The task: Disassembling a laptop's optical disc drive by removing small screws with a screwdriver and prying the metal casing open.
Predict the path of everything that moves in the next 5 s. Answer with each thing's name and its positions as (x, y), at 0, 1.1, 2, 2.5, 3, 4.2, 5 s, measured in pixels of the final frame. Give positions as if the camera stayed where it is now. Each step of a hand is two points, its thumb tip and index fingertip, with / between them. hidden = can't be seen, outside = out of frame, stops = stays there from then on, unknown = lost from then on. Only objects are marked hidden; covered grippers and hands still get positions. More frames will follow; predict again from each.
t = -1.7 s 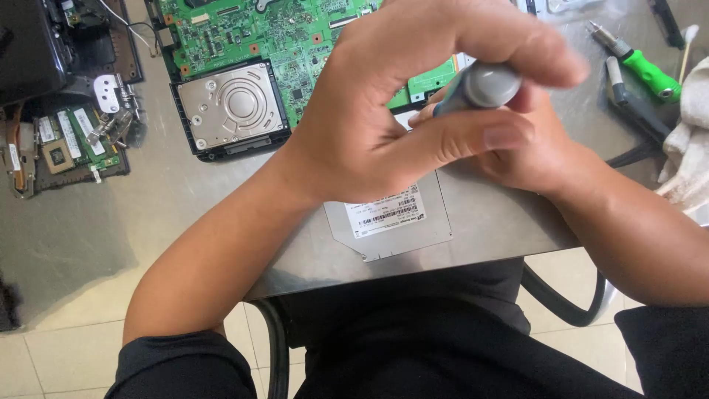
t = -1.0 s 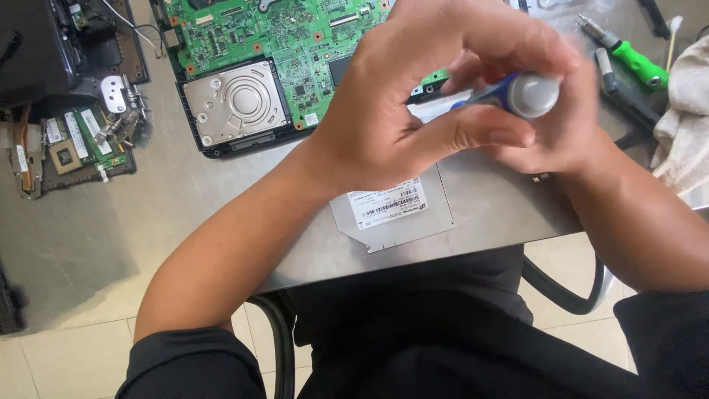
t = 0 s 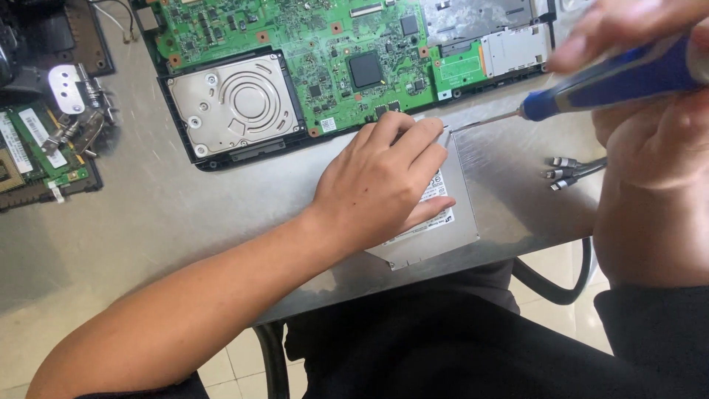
blue-handled screwdriver: (576, 95) (648, 82) (582, 120) (597, 120) stops
green bit-holder screwdriver: (642, 61) (642, 61) (642, 61) (643, 55) (630, 85) (525, 110) (505, 108)
small metal screwdriver bit: (696, 24) (696, 24) (696, 24) (636, 22) (643, 142) (560, 60) (550, 101)
left hand: (445, 205)/(428, 159) (445, 203)/(443, 141) (454, 201)/(455, 144) (455, 202)/(446, 148) (451, 200)/(441, 147) (449, 194)/(447, 130) (453, 194)/(448, 132)
right hand: (704, 123)/(669, 42) outside (611, 131)/(623, 108) (642, 73)/(665, 60) (632, 92)/outside (512, 137)/(511, 92) (509, 130)/(523, 80)

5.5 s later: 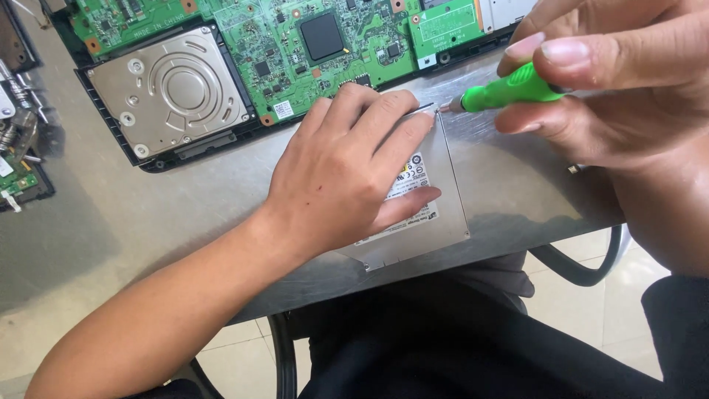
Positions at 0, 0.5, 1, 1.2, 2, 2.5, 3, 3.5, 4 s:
green bit-holder screwdriver: (504, 91) (466, 111) (417, 136) (415, 148) (431, 195) (439, 182) (427, 172) (407, 169) (399, 171)
small metal screwdriver bit: (441, 109) (408, 115) (366, 123) (385, 140) (446, 188) (463, 176) (472, 153) (474, 125) (467, 129)
left hand: (432, 192)/(420, 121) (432, 174)/(422, 114) (361, 163)/(364, 124) (375, 184)/(371, 145) (442, 203)/(438, 214) (452, 185)/(439, 208) (428, 173)/(439, 163) (434, 175)/(452, 128) (431, 176)/(450, 134)

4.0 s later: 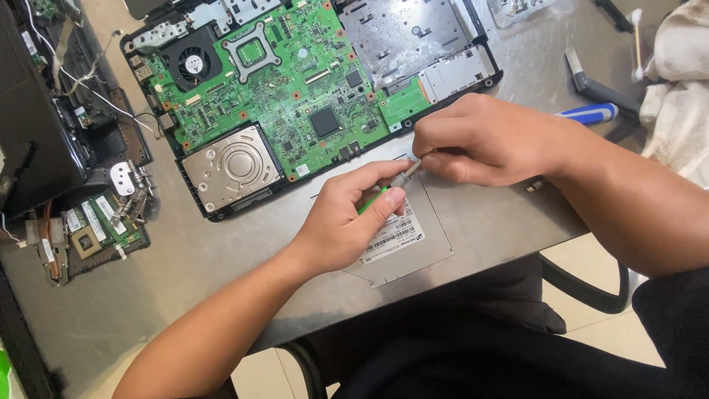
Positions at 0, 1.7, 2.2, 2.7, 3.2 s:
left hand: (399, 195)/(412, 167) (387, 198)/(396, 181) stops
right hand: (429, 161)/(433, 161) outside outside outside outside

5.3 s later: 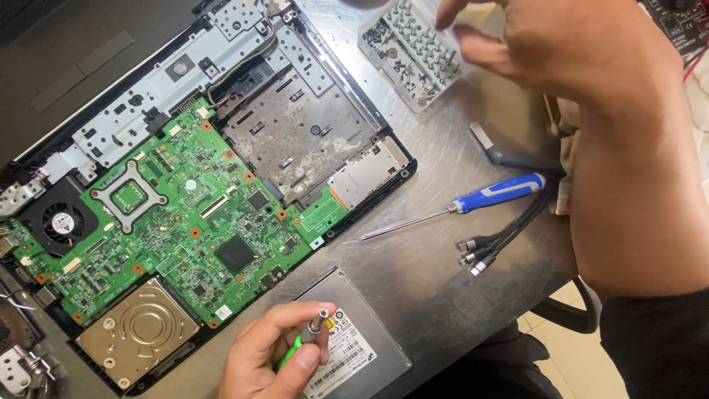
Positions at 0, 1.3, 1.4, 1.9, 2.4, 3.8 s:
green bit-holder screwdriver: (297, 347) (298, 346) (297, 341) (283, 347) (282, 347) (298, 334)
small metal screwdriver bit: hidden hidden (422, 71) (322, 301) (323, 292) hidden
left hand: (315, 348)/(323, 310) (313, 350)/(323, 304) (310, 347)/(316, 292) (297, 347)/(307, 300) (299, 346)/(306, 301) (303, 345)/(314, 299)

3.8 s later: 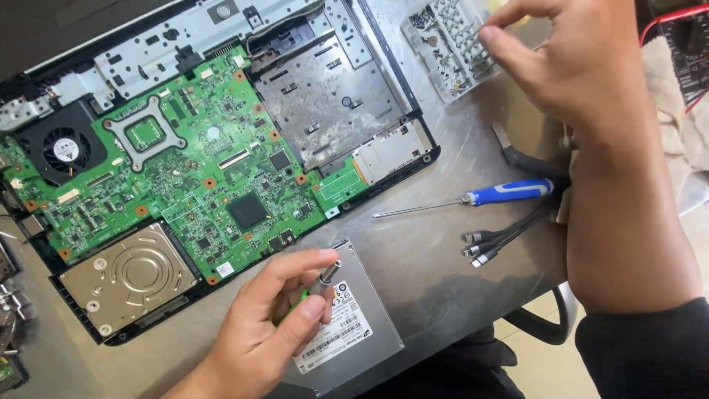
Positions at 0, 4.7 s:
right hand: (481, 28)/(492, 33) (507, 39)/(508, 26)

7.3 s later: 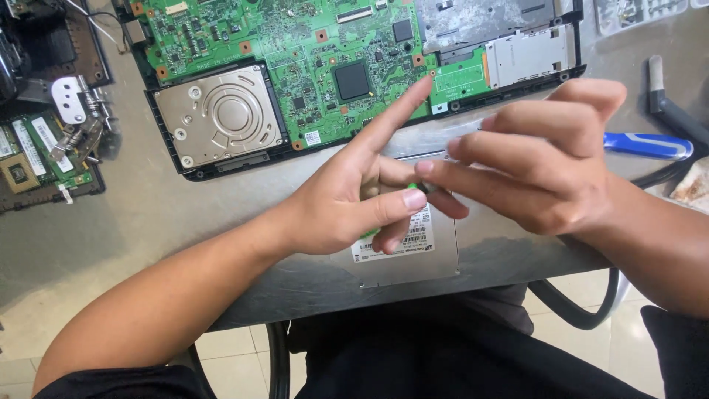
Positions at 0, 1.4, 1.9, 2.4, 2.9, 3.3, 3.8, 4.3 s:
green bit-holder screwdriver: (410, 199) (519, 127) (505, 128) (494, 161) (489, 160) (494, 141) (488, 159) (495, 152)
small metal screwdriver bit: (424, 185) (450, 147) (451, 148) hidden hidden hidden hidden hidden
left hand: (422, 197)/(426, 83) (438, 247)/(432, 177) (444, 225)/(438, 179) (522, 227)/(546, 192) (524, 201)/(522, 167) (501, 179)/(528, 133) (512, 192)/(513, 141) (482, 171)/(524, 127)
right hand: (443, 175)/(422, 158) (450, 157)/(475, 122) (459, 156)/(473, 132) (464, 155)/(474, 142) (458, 162)/(455, 146) (463, 163)/(455, 128) (480, 185)/(460, 140) (461, 163)/(466, 132)

